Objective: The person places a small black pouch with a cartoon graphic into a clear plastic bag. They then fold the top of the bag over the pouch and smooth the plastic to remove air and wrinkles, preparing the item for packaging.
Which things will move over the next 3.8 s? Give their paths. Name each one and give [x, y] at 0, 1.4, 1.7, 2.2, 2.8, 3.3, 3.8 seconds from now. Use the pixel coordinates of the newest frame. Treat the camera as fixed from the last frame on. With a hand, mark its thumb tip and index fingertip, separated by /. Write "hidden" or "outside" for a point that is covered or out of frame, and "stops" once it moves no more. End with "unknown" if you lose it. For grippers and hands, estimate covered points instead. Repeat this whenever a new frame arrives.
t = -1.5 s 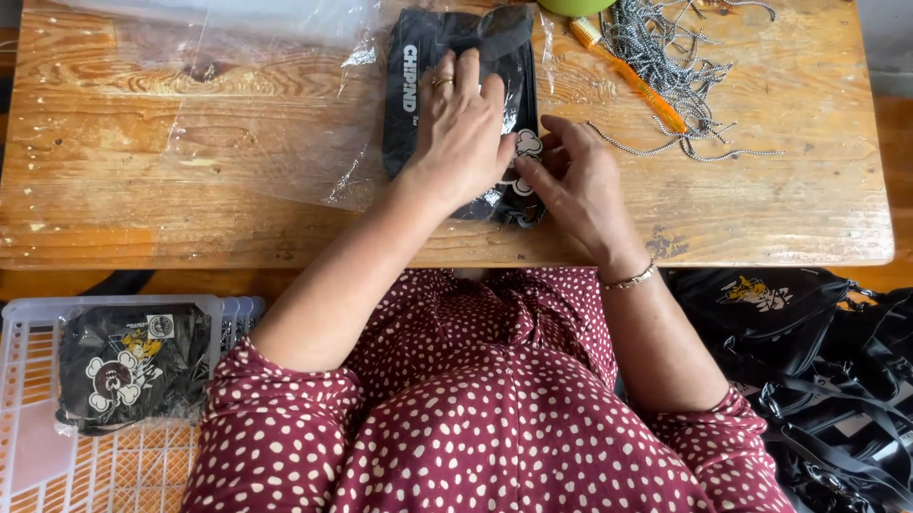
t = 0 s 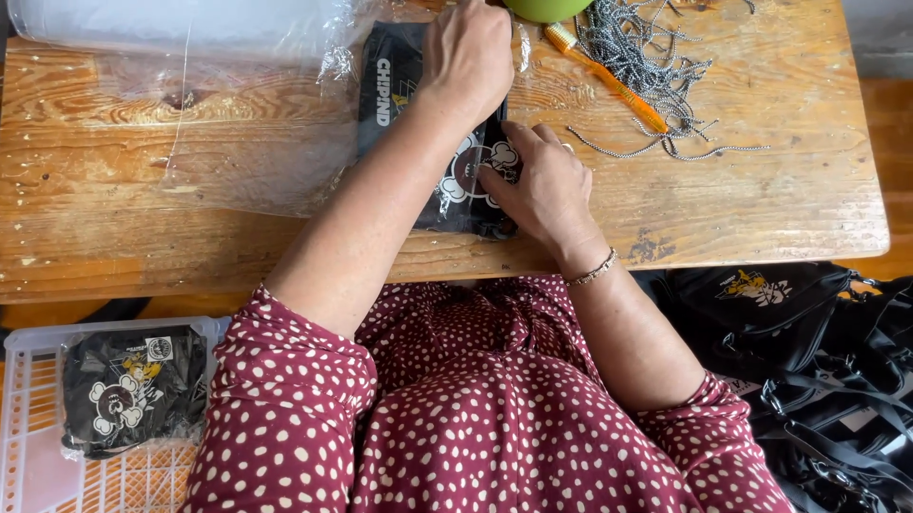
left hand: [485, 29]/[490, 51] [521, 122]/[487, 70] [485, 140]/[478, 108] [477, 157]/[484, 129] [466, 163]/[472, 135] [470, 161]/[475, 134] [470, 179]/[473, 134]
right hand: [482, 172]/[503, 124] [483, 177]/[489, 183] [514, 173]/[482, 157] [491, 174]/[487, 174] [475, 173]/[488, 172] [481, 181]/[478, 163] [476, 177]/[479, 159]

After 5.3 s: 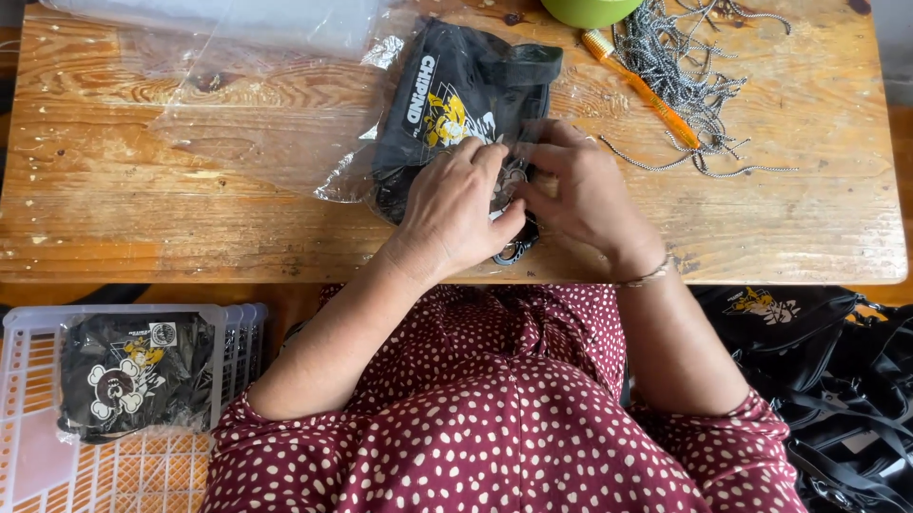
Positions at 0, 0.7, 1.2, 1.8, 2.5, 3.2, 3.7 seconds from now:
black cartoon pouch: [459, 135] [457, 114] [455, 115] [457, 111] [492, 120] [506, 135] [519, 145]
clear plastic bag: [274, 114] [274, 114] [274, 114] [274, 114] [397, 132] [461, 129] [497, 148]
left hand: [517, 199]/[503, 153] [483, 196]/[489, 168] [476, 205]/[479, 183] [466, 196]/[467, 197] [564, 147]/[570, 159] [543, 100]/[556, 50] [545, 64]/[527, 39]
right hand: [507, 191]/[505, 155] [499, 185]/[512, 154] [564, 122]/[579, 94] [570, 106]/[567, 91] [567, 155]/[581, 172] [590, 189]/[582, 172] [634, 134]/[621, 121]

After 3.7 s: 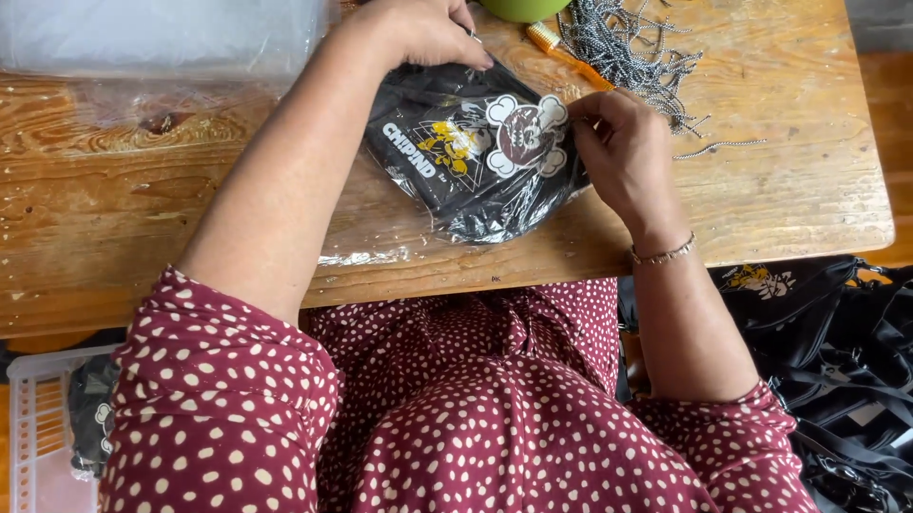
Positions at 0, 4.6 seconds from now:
black cartoon pouch: [474, 150] [450, 197]
clear plastic bag: [428, 164] [427, 216]
left hand: [489, 66]/[471, 41] [428, 105]/[414, 98]
right hand: [585, 128]/[570, 115] [522, 60]/[546, 56]

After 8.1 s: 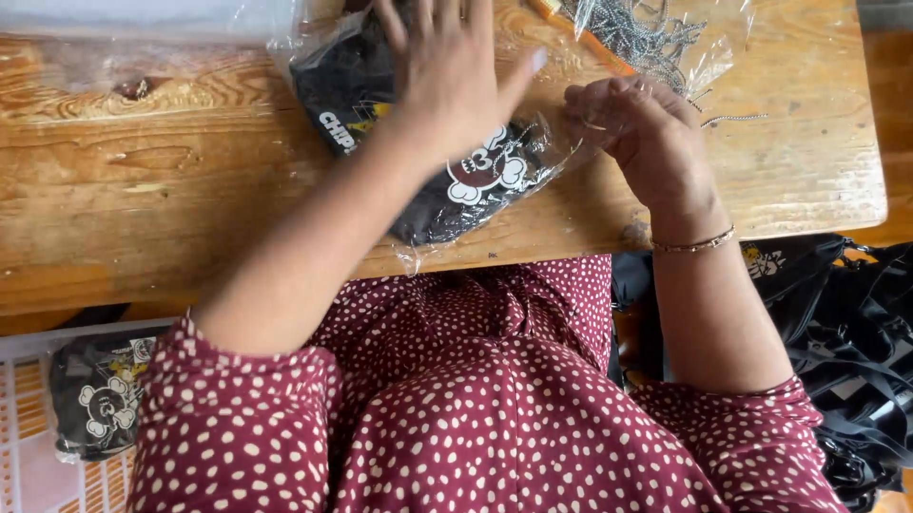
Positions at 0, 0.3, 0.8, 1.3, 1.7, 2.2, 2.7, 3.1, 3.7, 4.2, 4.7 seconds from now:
black cartoon pouch: [421, 128] [410, 126] [384, 137] [366, 129] [382, 133] [376, 139] [370, 133] [352, 135] [368, 137] stops
clear plastic bag: [492, 114] [487, 107] [459, 119] [448, 122] [460, 120] [465, 120] [460, 128] [445, 130] [457, 130] stops
left hand: [551, 82]/outside [529, 138]/[488, 67] [489, 196]/[481, 104] [471, 138]/[436, 57] [478, 159]/[442, 70] [482, 167]/[450, 70] [447, 173]/[433, 84] [441, 137]/[417, 51] [469, 146]/[454, 65] [466, 147]/[450, 64] [468, 131]/[448, 58]
right hand: [617, 88]/[591, 99] [679, 23]/[663, 34] [561, 70]/[583, 23] [380, 212]/[370, 111] [513, 83]/[542, 32] [381, 120]/[383, 53] [420, 107]/[435, 49] [417, 71]/[440, 14] [452, 56]/[500, 11] [475, 111]/[528, 47] [510, 175]/[551, 110]

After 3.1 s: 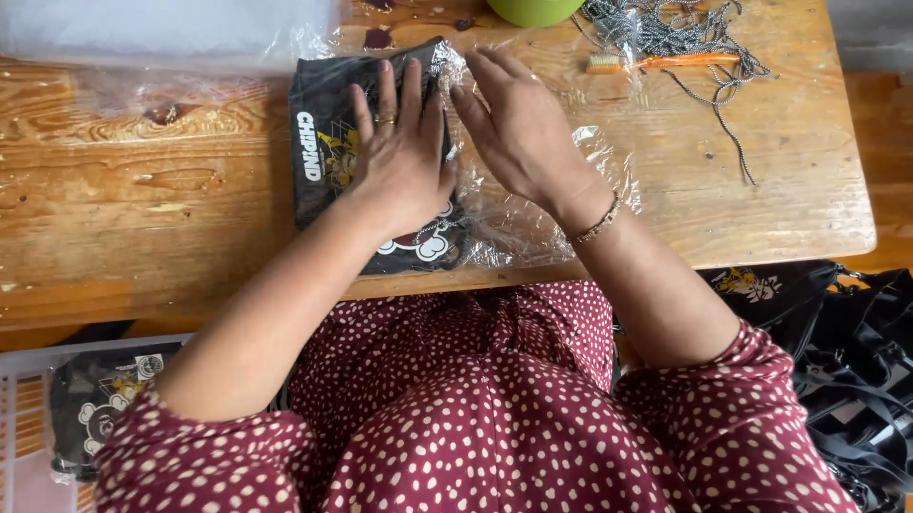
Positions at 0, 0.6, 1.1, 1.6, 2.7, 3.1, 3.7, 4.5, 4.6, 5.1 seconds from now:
left hand: [459, 163]/[439, 84] [484, 172]/[471, 97] [481, 172]/[467, 96] [484, 158]/[466, 90] [463, 146]/[427, 69] [481, 153]/[450, 73] [487, 153]/[454, 77] [473, 143]/[450, 80] stops
right hand: [442, 103]/[463, 52] [472, 90]/[515, 49] [493, 140]/[542, 83] [525, 200]/[563, 140] [438, 145]/[451, 87] [440, 130]/[468, 64] [443, 118]/[469, 54] [493, 170]/[520, 109] [520, 167]/[563, 109] [502, 215]/[531, 152]

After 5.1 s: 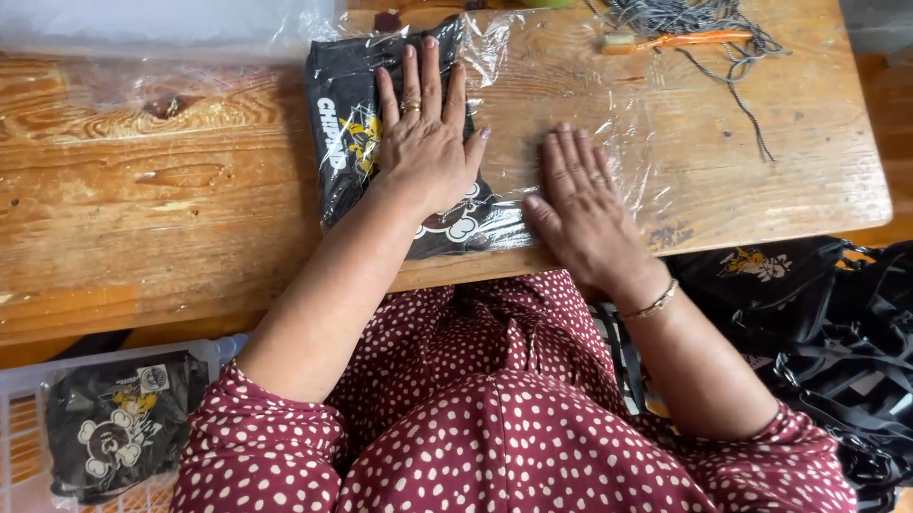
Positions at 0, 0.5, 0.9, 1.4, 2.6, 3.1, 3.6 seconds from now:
black cartoon pouch: [399, 143] [401, 144] [405, 142] [401, 141] [417, 202] [447, 139] [501, 166]
clear plastic bag: [482, 134] [485, 134] [487, 133] [487, 130] [481, 167] [465, 83] [518, 107]
left hand: [490, 125]/[460, 59] [486, 121]/[452, 58] [445, 78]/[443, 30] [449, 78]/[428, 13] [441, 86]/[426, 78] [328, 8]/outside [378, 55]/[374, 71]
right hand: [526, 198]/[551, 132] [500, 210]/[518, 142] [497, 147]/[519, 88] [430, 61]/[444, 8] [539, 227]/[572, 248] [608, 158]/[596, 116] [653, 85]/[656, 84]

